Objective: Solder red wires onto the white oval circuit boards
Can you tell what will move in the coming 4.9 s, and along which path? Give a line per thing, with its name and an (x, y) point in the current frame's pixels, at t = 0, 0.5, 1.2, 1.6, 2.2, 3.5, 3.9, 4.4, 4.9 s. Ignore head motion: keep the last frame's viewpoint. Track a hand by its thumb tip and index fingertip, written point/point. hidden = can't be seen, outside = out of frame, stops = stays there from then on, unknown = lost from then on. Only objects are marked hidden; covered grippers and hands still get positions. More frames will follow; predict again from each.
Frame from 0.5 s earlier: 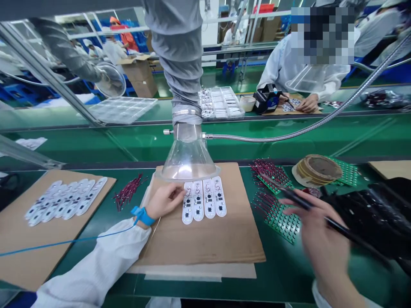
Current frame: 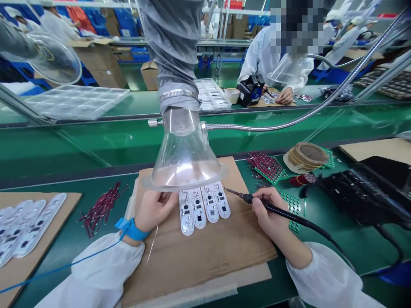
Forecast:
black soldering iron: (273, 208) (266, 212) (269, 213) (264, 212) (267, 209) (255, 211) (252, 211) (252, 216) (244, 215)
left hand: (174, 189)/(162, 202) (178, 190)/(170, 199) (176, 189)/(164, 201) (176, 189)/(164, 201) (172, 186)/(164, 197) (173, 187)/(166, 196) (175, 187)/(167, 197) (170, 184)/(170, 186) (172, 185)/(173, 185)
right hand: (253, 196)/(254, 198) (246, 200)/(248, 202) (249, 202)/(251, 203) (243, 202)/(244, 202) (247, 199)/(247, 201) (235, 201)/(236, 202) (233, 202)/(233, 202) (236, 203)/(235, 205) (225, 205)/(224, 205)

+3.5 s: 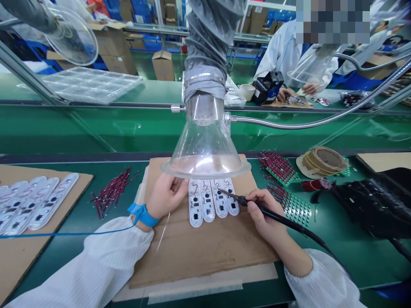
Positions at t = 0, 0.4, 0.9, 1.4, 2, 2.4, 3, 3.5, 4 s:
black soldering iron: (267, 212) (264, 212) (265, 216) (255, 214) (254, 214) (252, 214) (255, 215) (243, 216) (245, 217)
thin solder wire: (166, 224) (166, 224) (165, 222) (166, 222) (165, 223) (166, 224) (153, 229) stops
left hand: (185, 179)/(178, 187) (186, 180)/(178, 189) (183, 176)/(182, 178) (184, 177)/(185, 177) (183, 177)/(183, 180) (184, 179)/(183, 183) (167, 191)/(166, 193) stops
right hand: (247, 200)/(247, 201) (244, 201)/(244, 201) (249, 202)/(247, 204) (235, 203)/(235, 202) (235, 204)/(234, 202) (231, 204)/(230, 202) (236, 203)/(235, 203) (225, 205)/(224, 205) (226, 206)/(225, 205)

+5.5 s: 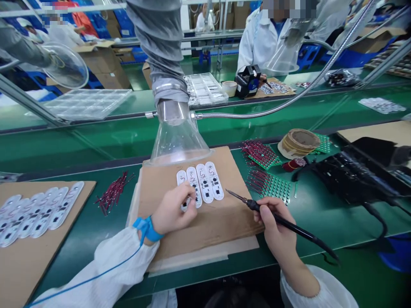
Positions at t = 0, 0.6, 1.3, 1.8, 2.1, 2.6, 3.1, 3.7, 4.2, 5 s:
black soldering iron: (277, 218) (272, 218) (269, 217) (268, 217) (266, 218) (269, 219) (266, 221) (257, 219) (256, 219) (254, 220)
thin solder wire: (195, 195) (205, 193) (208, 195) (208, 194) (208, 194) (208, 193) (173, 227) stops
left hand: (190, 199)/(192, 202) (199, 193)/(201, 197) (201, 193)/(203, 196) (201, 193)/(203, 196) (201, 193)/(202, 197) (201, 193)/(203, 197) (189, 191)/(190, 195) (193, 192)/(194, 198) stops
right hand: (261, 204)/(258, 205) (255, 204)/(253, 207) (253, 205)/(251, 207) (251, 205)/(250, 207) (248, 206)/(248, 208) (251, 206)/(250, 208) (250, 206)/(248, 207) (241, 206)/(240, 210) (240, 207)/(239, 209) (236, 208)/(235, 209)

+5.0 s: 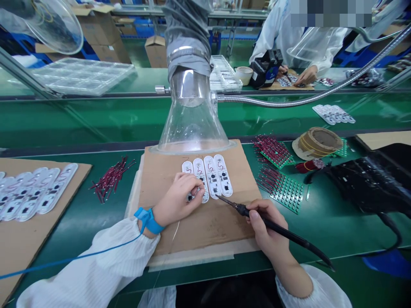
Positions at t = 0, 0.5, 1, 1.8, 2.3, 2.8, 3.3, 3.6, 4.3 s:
black soldering iron: (268, 223) (266, 223) (257, 222) (256, 223) (252, 225) (253, 225) (247, 227) (245, 228) (242, 228)
thin solder wire: (178, 225) (156, 224) (160, 226) (160, 226) (159, 226) (156, 227) (149, 229) stops
left hand: (201, 188)/(201, 194) (185, 191)/(186, 193) (189, 196)/(189, 198) (190, 195)/(190, 197) (190, 196)/(189, 198) (184, 195)/(184, 198) (181, 200)/(182, 202) stops
right hand: (248, 208)/(247, 209) (250, 208)/(247, 209) (242, 209)/(239, 211) (238, 211)/(237, 211) (235, 213)/(233, 213) (236, 212)/(235, 212) (230, 215)/(229, 215) (227, 216)/(227, 215) (224, 218)/(223, 216)

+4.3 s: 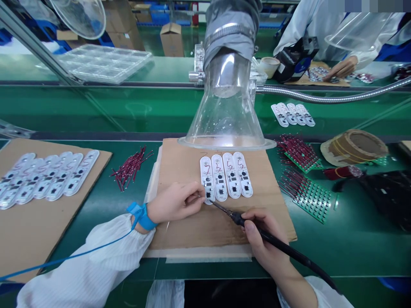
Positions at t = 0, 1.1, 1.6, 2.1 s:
black soldering iron: (265, 234) (286, 228) (307, 223) (300, 172)
thin solder wire: (168, 224) (156, 215) hidden hidden
brown cardboard sheet: (218, 196) (218, 196) (218, 197) (196, 152)
left hand: (200, 198)/(200, 199) (180, 178)/(179, 177) (156, 189)/(162, 191) (138, 142)/(144, 149)
right hand: (243, 221)/(243, 218) (273, 220)/(268, 208) (285, 229)/(286, 220) (282, 155)/(282, 148)

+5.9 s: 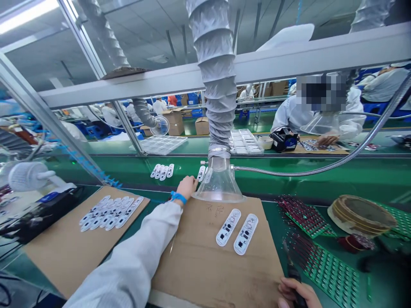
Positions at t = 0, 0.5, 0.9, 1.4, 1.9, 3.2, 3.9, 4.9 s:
black soldering iron: hidden hidden hidden (256, 244) (261, 244) (262, 245) (267, 262) (278, 276)
white oval circuit board: (201, 174) (200, 173) (200, 187) (200, 219) (212, 226) stops
white oval circuit board: hidden (205, 174) (206, 188) (209, 222) (220, 230) stops
white oval circuit board: (246, 234) (246, 234) (246, 234) (242, 231) (248, 230) (245, 229) (250, 238) (248, 245)
white oval circuit board: (130, 211) (130, 211) (130, 211) (130, 211) (129, 208) (205, 225) stops
white oval circuit board: (119, 214) (119, 214) (119, 214) (119, 214) (119, 214) (120, 212) (196, 235) (197, 223)
left hand: (200, 182)/(197, 185) (203, 179)/(198, 174) unknown

